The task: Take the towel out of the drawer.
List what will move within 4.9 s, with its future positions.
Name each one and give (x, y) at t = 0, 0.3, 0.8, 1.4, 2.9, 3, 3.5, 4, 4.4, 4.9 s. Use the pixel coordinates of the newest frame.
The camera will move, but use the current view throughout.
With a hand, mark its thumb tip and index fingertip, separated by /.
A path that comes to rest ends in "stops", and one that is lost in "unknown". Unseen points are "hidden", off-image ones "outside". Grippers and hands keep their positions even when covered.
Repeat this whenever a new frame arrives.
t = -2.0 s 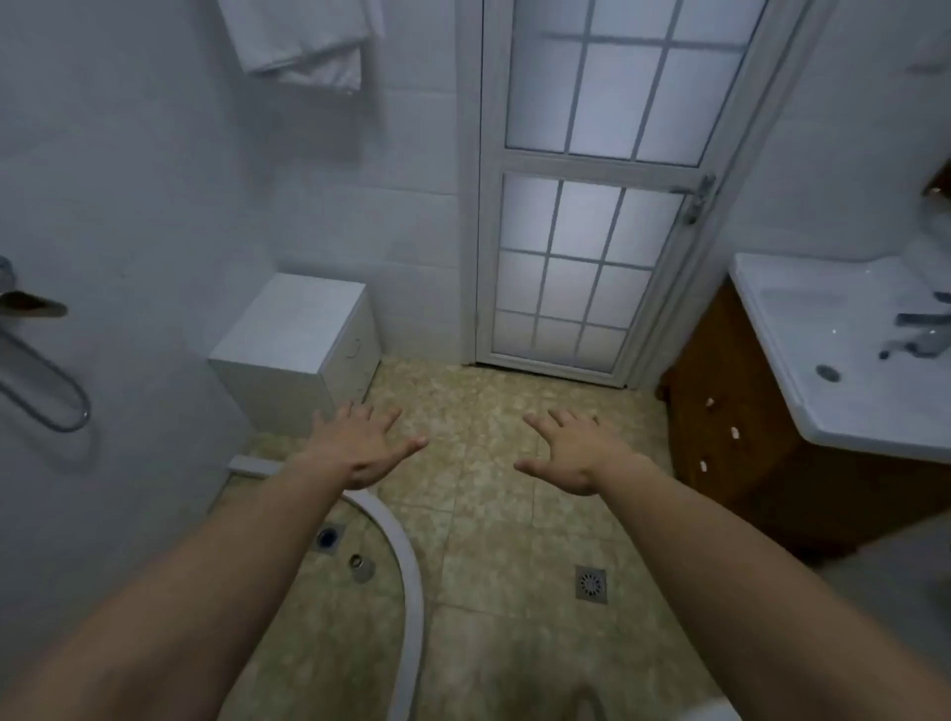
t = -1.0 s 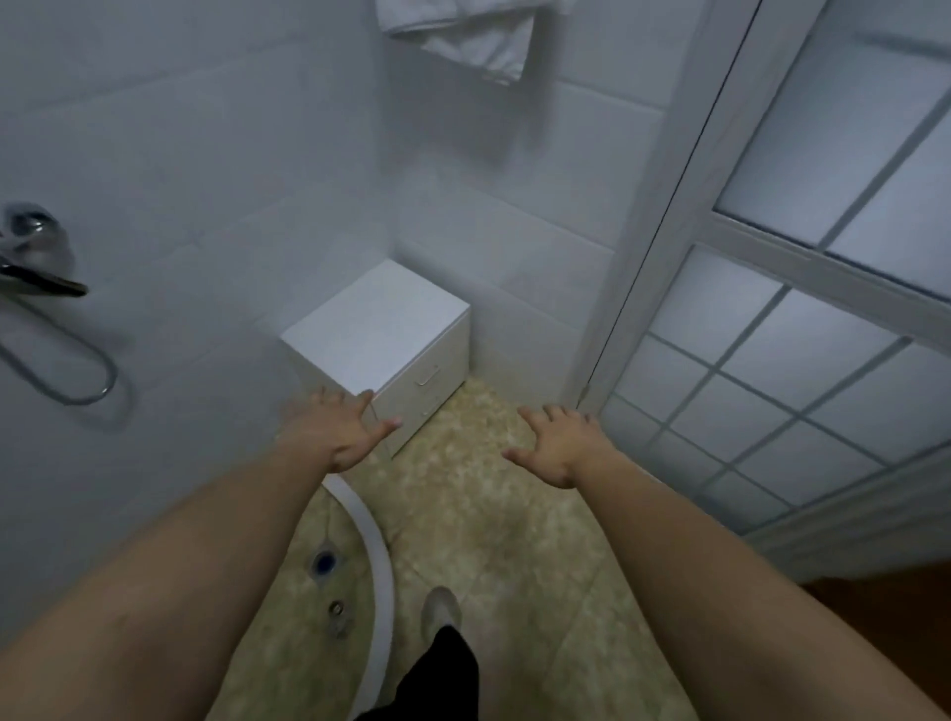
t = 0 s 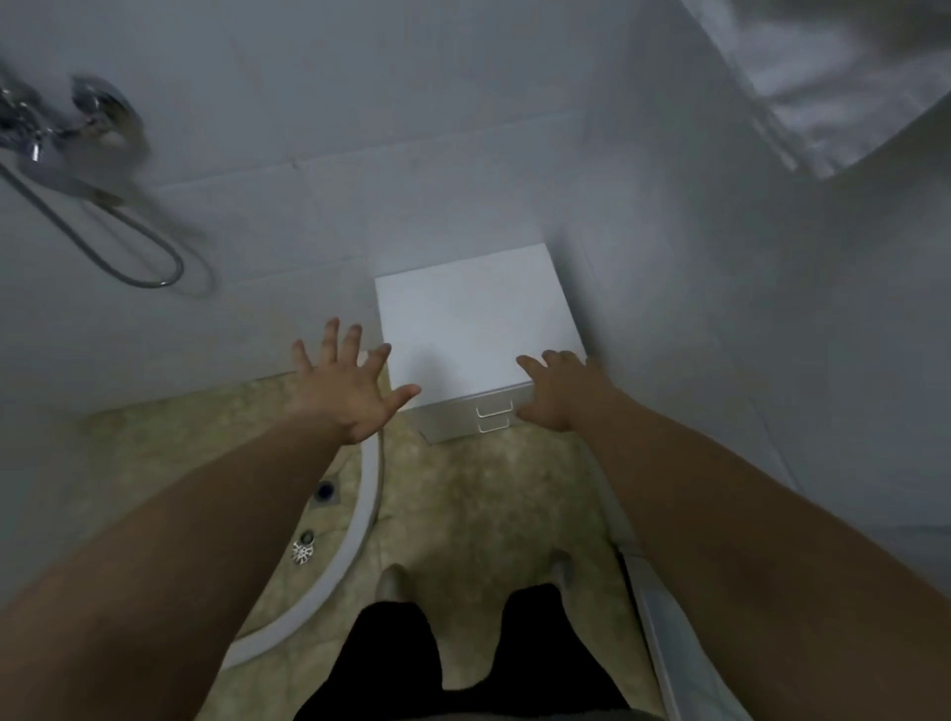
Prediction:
white drawer with handle: (493, 406) (493, 406) (493, 406) (495, 401) (497, 438) stops
white hand towel: hidden hidden hidden hidden (492, 425) (489, 428) (498, 429) (492, 346) (485, 328) (485, 339)
crumpled white towel: hidden hidden hidden hidden (449, 413) (453, 411) hidden hidden hidden (434, 328)
left hand: (416, 379)/(383, 336) (454, 358)/(429, 319) (448, 373)/(435, 342) (472, 366)/(466, 338) (488, 444)/(475, 405) (487, 445)/(465, 404) (487, 436)/(481, 419) (467, 341)/(471, 319) (466, 368)/(459, 331) (466, 385)/(450, 357)
right hand: (517, 408)/(522, 355) (508, 391)/(514, 347) (472, 419)/(478, 398) (475, 424)/(485, 413) (495, 447)/(501, 394) (492, 449)/(496, 399) (497, 428)/(504, 413) (497, 351)/(500, 323) (484, 383)/(482, 341) (490, 484)/(486, 434)

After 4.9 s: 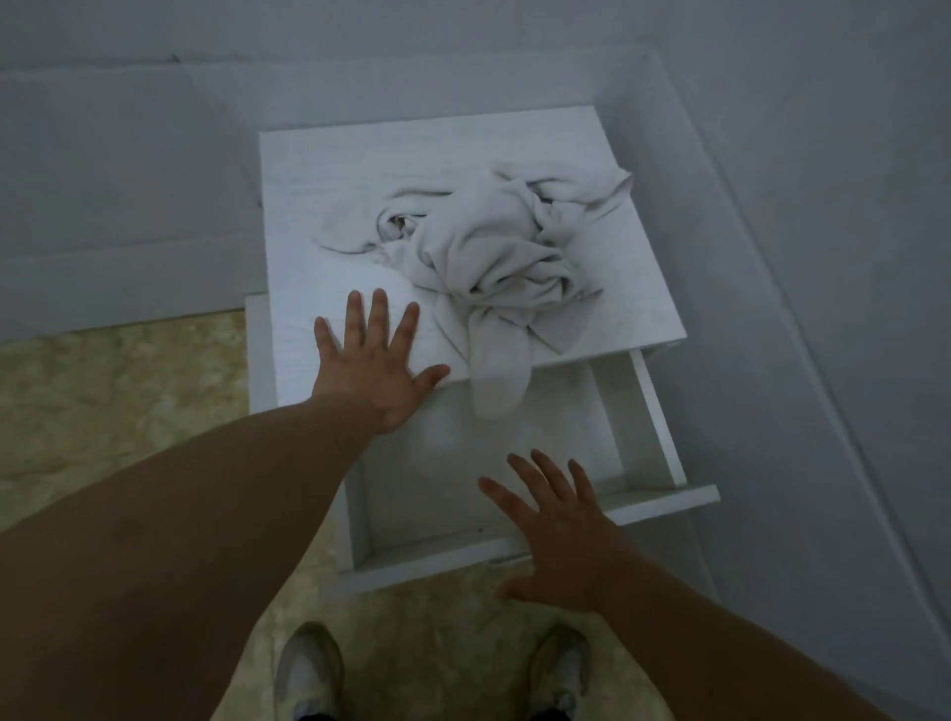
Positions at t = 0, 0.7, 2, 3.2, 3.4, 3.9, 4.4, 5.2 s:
white drawer with handle: (505, 476) (500, 460) (487, 401) (487, 416) (482, 407) (466, 413) stops
white hand towel: (490, 260) (490, 260) (494, 254) (482, 271) (486, 269) (503, 252) (500, 261) (828, 287)
left hand: (444, 359)/(409, 297) (436, 346)/(410, 289) (480, 248)/(449, 224) (448, 343)/(435, 279) (441, 329)/(430, 272) (447, 261)/(413, 211) (458, 263)/(442, 241) (949, 240)/outside
right hand: (490, 586)/(484, 470) (481, 514)/(478, 397) (493, 269)/(510, 222) (488, 431)/(485, 314) (489, 413)/(482, 308) (511, 321)/(557, 221) (487, 305)/(504, 238) (934, 285)/outside

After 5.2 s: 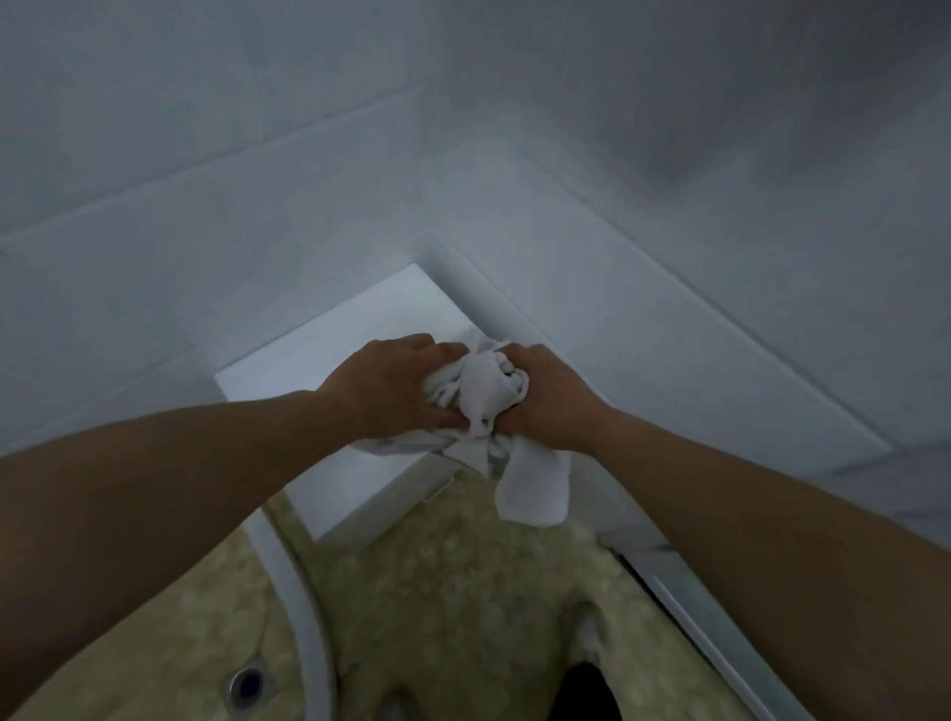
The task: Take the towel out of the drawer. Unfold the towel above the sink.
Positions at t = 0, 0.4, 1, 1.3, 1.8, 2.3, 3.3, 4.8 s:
white hand towel: (487, 409) (773, 561) hidden hidden hidden hidden hidden hidden
left hand: (472, 423)/(465, 344) (883, 593)/(814, 488) unknown
right hand: (491, 414)/(495, 395) (845, 593)/(836, 494) unknown

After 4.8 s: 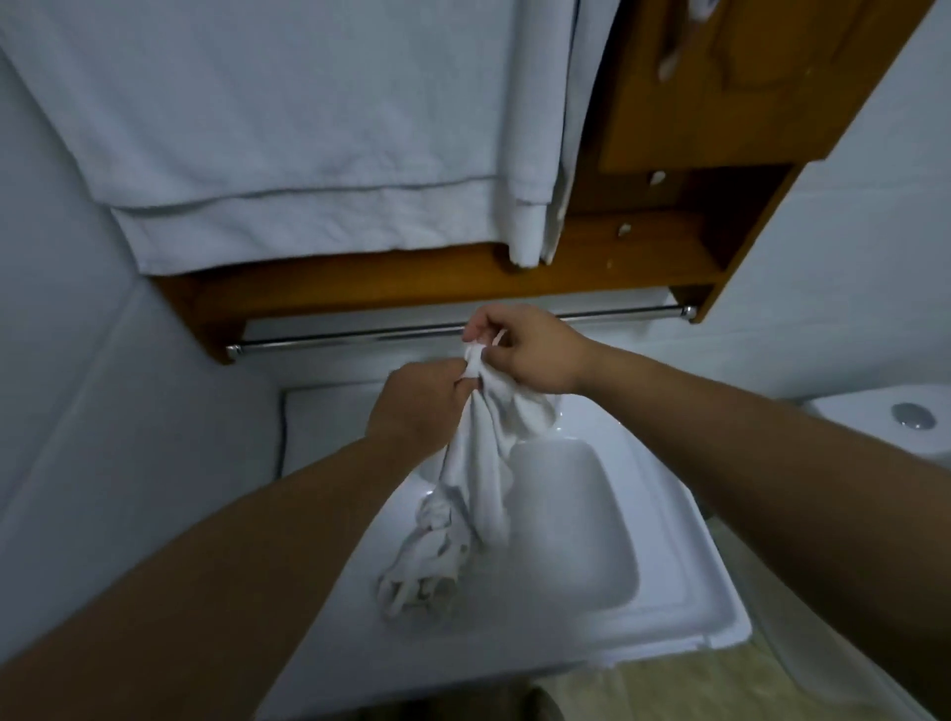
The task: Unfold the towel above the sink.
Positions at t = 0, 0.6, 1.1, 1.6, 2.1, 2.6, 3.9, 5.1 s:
white hand towel: (484, 439) (440, 342) (468, 324) (506, 308) (512, 300) (480, 315) (456, 303) (414, 289)
left hand: (467, 373)/(456, 390) (419, 251)/(417, 276) (448, 242)/(438, 251) (467, 199)/(458, 202) (478, 223)/(463, 236) (427, 171)/(433, 170) (501, 199)/(469, 198) (329, 182)/(325, 191)
right hand: (490, 348)/(470, 340) (444, 281)/(457, 281) (488, 217)/(483, 227) (448, 188)/(483, 203) (460, 177)/(488, 209) (468, 249)/(474, 239) (431, 101)/(451, 152) (538, 66)/(520, 109)

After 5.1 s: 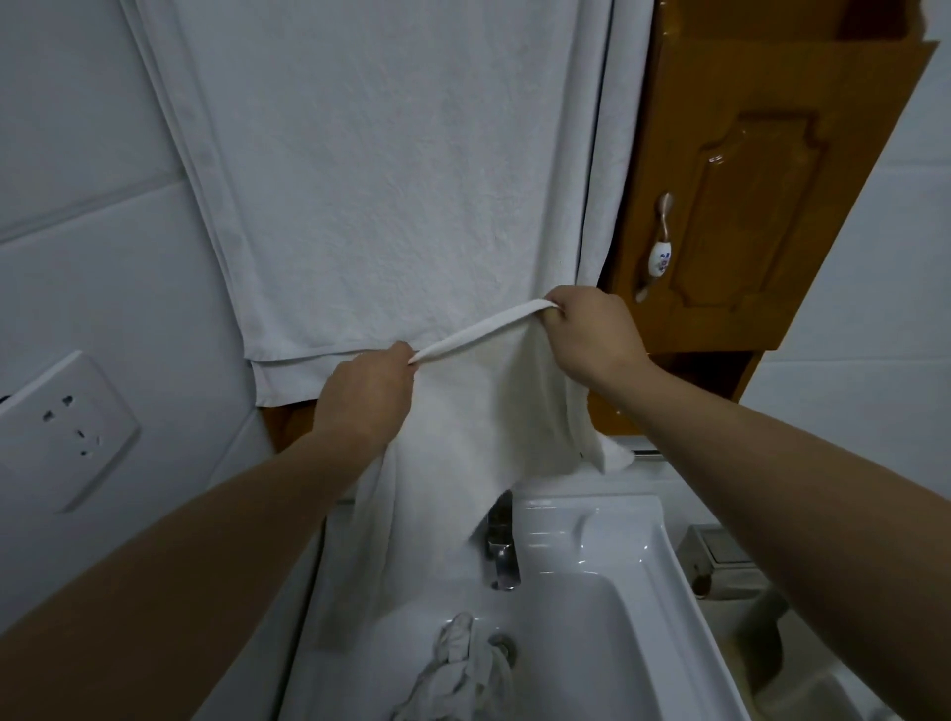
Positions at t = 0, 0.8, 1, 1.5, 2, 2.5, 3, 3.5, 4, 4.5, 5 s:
white hand towel: (461, 439) (468, 449) (473, 492) (467, 492) (495, 505) (503, 485) (515, 477) (473, 522) (455, 529) (468, 533) (458, 504)
left hand: (407, 357)/(402, 360) (293, 427)/(306, 425) (324, 416)/(336, 415) (461, 401)/(447, 428) (494, 420)/(473, 423) (474, 426)/(463, 438) (440, 452)/(419, 479) (463, 407)/(469, 427) (448, 414)/(463, 417) (443, 421)/(464, 416) (469, 389)/(485, 399)
right hand: (549, 300)/(537, 319) (613, 308)/(613, 317) (566, 372)/(581, 377) (484, 401)/(467, 394) (489, 403)/(487, 410) (514, 352)/(512, 363) (557, 335)/(559, 349) (521, 412)/(492, 402) (458, 434)/(442, 401) (437, 416)/(440, 411) (476, 362)/(470, 374)

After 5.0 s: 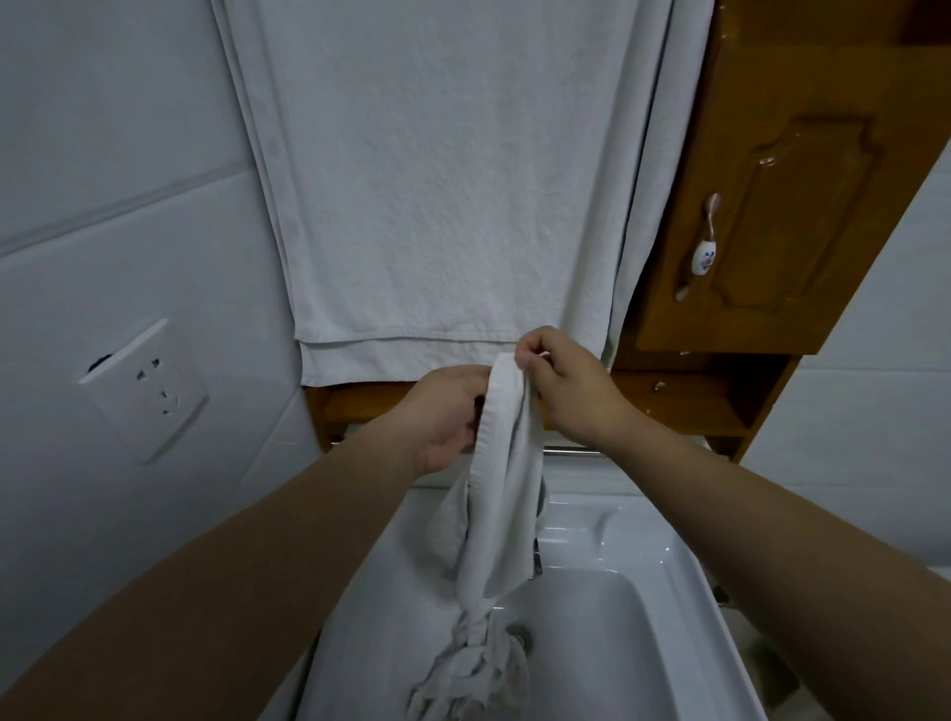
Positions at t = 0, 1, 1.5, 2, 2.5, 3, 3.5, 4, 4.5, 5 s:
white hand towel: (498, 483) (509, 476) (542, 514) (509, 510) (546, 493) (571, 484) (567, 482) (566, 488) (574, 497) (600, 460)
left hand: (512, 375)/(526, 385) (497, 360)/(521, 373) (536, 399)/(534, 388) (517, 379)/(533, 391) (523, 402)/(527, 410) (512, 399)/(538, 428) (527, 440)/(530, 445) (494, 451)/(517, 442) (515, 476)/(530, 469) (502, 477)/(510, 459)
right hand: (520, 349)/(514, 360) (530, 356)/(521, 369) (529, 368)/(527, 377) (521, 387)/(506, 376) (551, 354)/(540, 354) (561, 353)/(550, 350) (571, 358)/(555, 354) (582, 350)/(570, 343) (591, 340)/(582, 338) (609, 320)/(596, 317)

